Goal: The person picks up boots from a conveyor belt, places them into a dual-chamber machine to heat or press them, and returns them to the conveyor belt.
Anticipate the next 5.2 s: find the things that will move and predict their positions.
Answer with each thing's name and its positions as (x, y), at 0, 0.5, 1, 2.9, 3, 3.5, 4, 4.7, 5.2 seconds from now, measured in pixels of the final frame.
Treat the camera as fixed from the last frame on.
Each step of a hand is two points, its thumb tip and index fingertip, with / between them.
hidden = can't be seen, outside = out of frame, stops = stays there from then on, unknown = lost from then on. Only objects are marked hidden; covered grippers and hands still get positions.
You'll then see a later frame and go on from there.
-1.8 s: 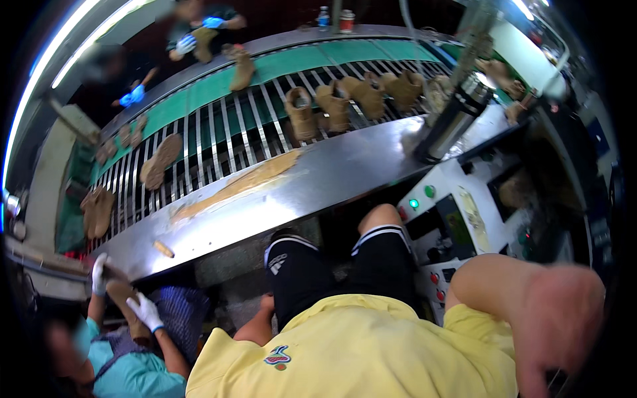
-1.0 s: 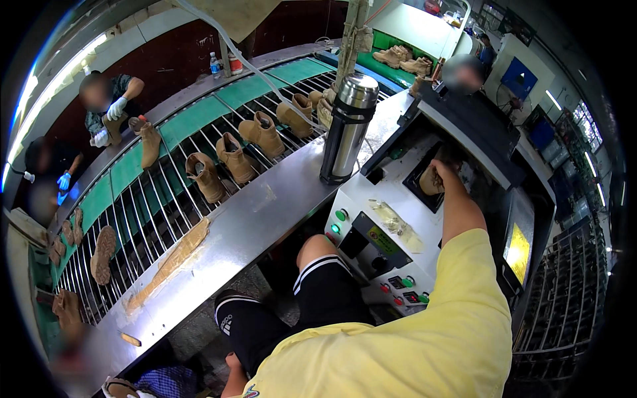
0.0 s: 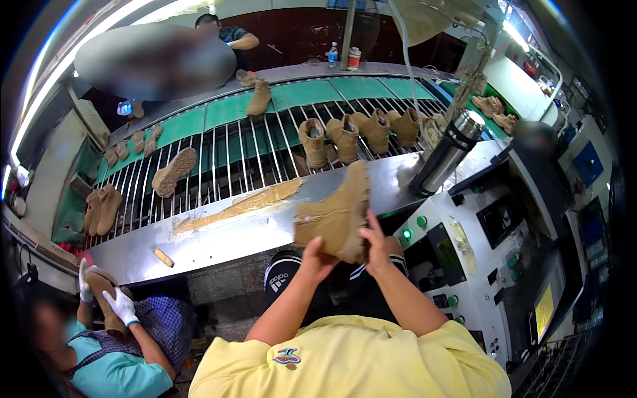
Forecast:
tan suede boot: (336, 216) (256, 162) (282, 149) stops
tan suede boot: (174, 172) (174, 172) (174, 172) (410, 237) (419, 240) (447, 257) (521, 213) (504, 211) (521, 206)
left hand: (320, 240)/(336, 225) (256, 169)/(253, 167) (262, 175)/(249, 161) (328, 239)/(333, 248) (344, 250)/(345, 259) (379, 271)/(385, 253) (284, 218)/(281, 226) stops
right hand: (363, 232)/(365, 212) (303, 233)/(305, 220) (266, 223)/(272, 223) (416, 236)/(395, 226) (419, 242)/(405, 227) (439, 265)/(446, 233) (523, 209)/(532, 211) (499, 201)/(513, 212) (496, 232)/(506, 226)

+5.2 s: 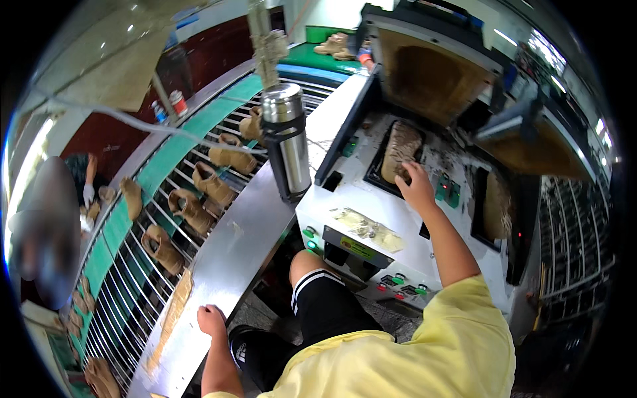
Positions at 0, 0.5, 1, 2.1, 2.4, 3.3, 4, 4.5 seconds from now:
tan suede boot: (400, 152) (420, 168) stops
tan suede boot: (497, 206) (497, 202) (495, 205) (283, 294) (207, 329) (150, 266) (150, 261) (159, 255)
left hand: (209, 306)/(211, 311) (293, 227)/(296, 229) (246, 276)/(255, 276) (260, 350)/(261, 304) (202, 358)/(202, 332) (152, 270)/(149, 270) (161, 266)/(151, 270) (159, 305)/(156, 305)
right hand: (400, 178)/(408, 162) (492, 216)/(514, 205) (496, 203)/(513, 190) (301, 328)/(291, 302) (256, 332)/(248, 315) (289, 277)/(292, 254) (291, 274)/(294, 253) (285, 273)/(281, 260)

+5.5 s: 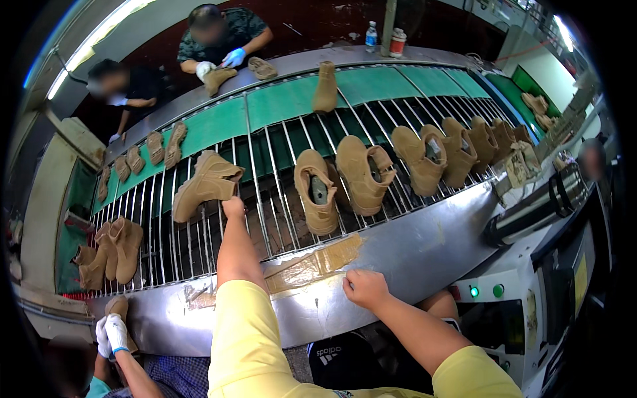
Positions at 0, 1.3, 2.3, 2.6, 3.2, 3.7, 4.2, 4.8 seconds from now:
tan suede boot: (206, 184) outside (530, 386) hidden (569, 343) hidden (569, 360) (569, 360)
left hand: (225, 198)/(227, 200) outside (479, 386)/(485, 380) (440, 313)/(441, 313) (346, 275)/(344, 277) (424, 308)/(421, 305) (485, 374)/(482, 372) (338, 283)/(333, 285)
right hand: (343, 280)/(349, 281) (470, 363)/(436, 372) (515, 391)/(536, 353) unknown

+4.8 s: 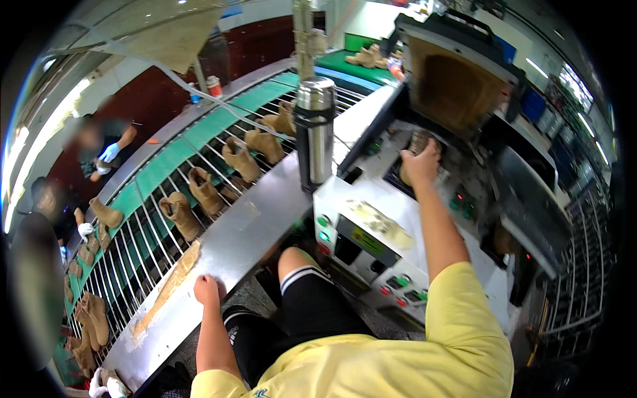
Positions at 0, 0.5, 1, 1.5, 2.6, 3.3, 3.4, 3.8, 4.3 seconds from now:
tan suede boot: (415, 157) (431, 170) (443, 158) (304, 225) (177, 295) (185, 279) (185, 273) (176, 238) (179, 220)
left hand: (207, 275)/(209, 279) (209, 281)/(213, 287) (216, 278)/(218, 282) (273, 272)/(285, 249) (184, 309)/(175, 310) (199, 293)/(189, 289) (198, 286)/(187, 282) (185, 243)/(176, 243) (192, 226)/(177, 224)
right hand: (405, 154)/(432, 143) (425, 150)/(435, 149) (445, 130)/(461, 124) (320, 211)/(343, 177) (273, 270)/(277, 270) (269, 254)/(267, 252) (255, 247)/(253, 244) (245, 245)/(247, 243) (247, 246)/(249, 244)

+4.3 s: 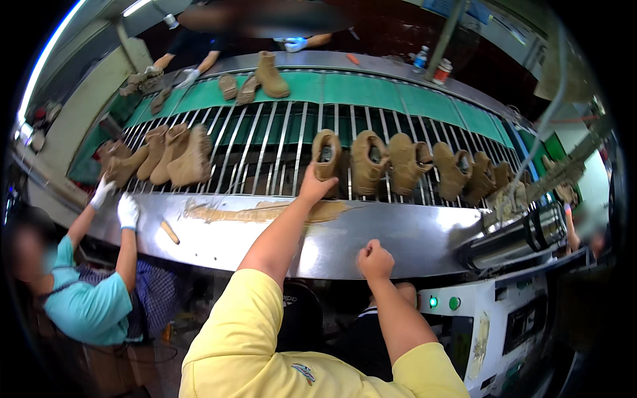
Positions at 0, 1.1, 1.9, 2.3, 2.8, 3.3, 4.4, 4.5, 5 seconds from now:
tan suede boot: (325, 159) (341, 166) stops
tan suede boot: (191, 159) (204, 161) (263, 249) (416, 333) (540, 335) (525, 319) (533, 330) stops
left hand: (335, 179)/(318, 160) (185, 157)/(189, 162) (219, 230)/(229, 226) (346, 304)/(342, 306) (301, 240)/(297, 244) (301, 244)/(297, 248) (432, 288)/(433, 290) (440, 294)/(440, 295) (321, 245)/(323, 246)
right hand: (367, 249)/(371, 249) (296, 247)/(300, 246) (309, 236)/(290, 235) (422, 332)/(423, 301) (551, 327)/(557, 332) (534, 304)/(533, 311) outside outside outside

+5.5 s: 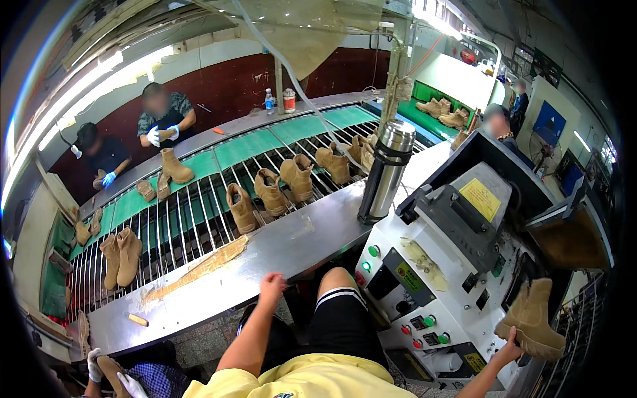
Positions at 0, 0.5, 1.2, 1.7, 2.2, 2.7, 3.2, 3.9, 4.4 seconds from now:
tan suede boot: (532, 320) (297, 265) (210, 218) (217, 212) stops
tan suede boot: (176, 167) (176, 167) (176, 167) (176, 167) (176, 167) (176, 167) (176, 167) (179, 162) (181, 229)
left hand: (279, 278)/(282, 277) (265, 293)/(283, 275) (219, 223)/(206, 219) (224, 258)/(214, 251) (233, 277)/(225, 269) (195, 233)/(194, 229) (183, 179)/(174, 174) (172, 161)/(167, 161) (152, 217)/(148, 222)
right hand: (514, 326)/(526, 328) (329, 300)/(328, 279) (315, 311)/(316, 310) (313, 307)/(313, 307) (332, 309)/(331, 309) (309, 245)/(308, 238) (305, 246)/(305, 244) (302, 249)/(303, 247) (299, 241)/(298, 238)

